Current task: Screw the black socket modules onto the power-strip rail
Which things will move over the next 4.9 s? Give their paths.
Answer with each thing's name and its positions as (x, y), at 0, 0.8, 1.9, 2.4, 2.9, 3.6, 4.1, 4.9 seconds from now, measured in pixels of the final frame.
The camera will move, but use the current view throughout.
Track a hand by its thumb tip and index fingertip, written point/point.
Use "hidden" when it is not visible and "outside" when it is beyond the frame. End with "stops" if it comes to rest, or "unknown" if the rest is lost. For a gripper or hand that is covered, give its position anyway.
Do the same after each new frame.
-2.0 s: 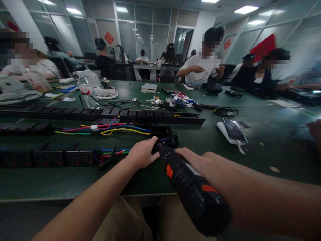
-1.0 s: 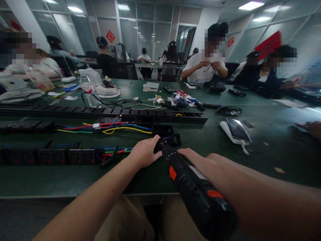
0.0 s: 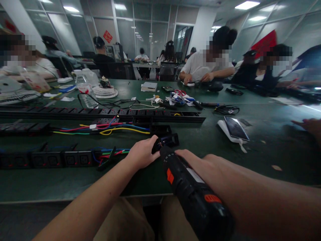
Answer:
black and orange cordless screwdriver: (193, 193) (191, 194) (188, 195) stops
right hand: (202, 204)/(182, 171) (203, 209)/(182, 171) (203, 216)/(180, 171) (204, 217)/(175, 165) (204, 215)/(176, 167) (206, 220)/(176, 170) (194, 216)/(176, 170) (204, 216)/(174, 165)

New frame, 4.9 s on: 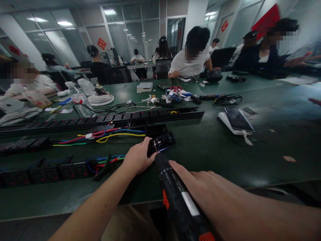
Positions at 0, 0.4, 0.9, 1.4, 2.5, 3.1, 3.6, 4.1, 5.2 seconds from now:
black and orange cordless screwdriver: (183, 204) (186, 194) (181, 190) (181, 193) (180, 194) (180, 194) (181, 194) (181, 194) (228, 169)
right hand: (202, 225)/(168, 169) (199, 216)/(172, 170) (191, 212)/(170, 173) (191, 215)/(176, 176) (195, 221)/(175, 175) (196, 222)/(175, 175) (194, 220)/(176, 176) (194, 221)/(176, 176) (230, 174)/(217, 146)

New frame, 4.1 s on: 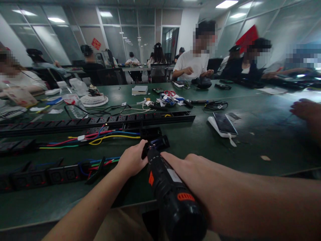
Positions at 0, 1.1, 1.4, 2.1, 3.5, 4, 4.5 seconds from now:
black and orange cordless screwdriver: (174, 192) (215, 168) (191, 150) (184, 149) (182, 135) stops
left hand: (148, 155)/(148, 144) (153, 156)/(147, 145) (152, 156)/(147, 146) (152, 156)/(147, 145) (151, 146)/(150, 148) stops
right hand: (185, 214)/(169, 175) (216, 173)/(205, 147) (195, 151)/(186, 135) (181, 149)/(170, 134) (164, 154)/(157, 148) (163, 154)/(157, 148) unknown

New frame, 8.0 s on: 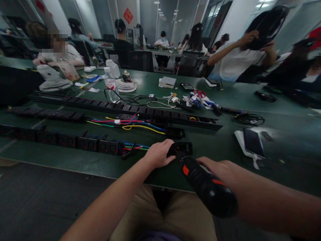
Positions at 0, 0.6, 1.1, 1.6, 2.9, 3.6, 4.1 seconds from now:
black and orange cordless screwdriver: (205, 184) (202, 187) (200, 188) (200, 191) (200, 194) (202, 197) (202, 197)
right hand: (213, 194)/(196, 178) (213, 199)/(199, 180) (212, 200)/(200, 181) (209, 201)/(200, 182) (212, 204)/(200, 183) (215, 206)/(202, 186) (216, 205)/(201, 184)

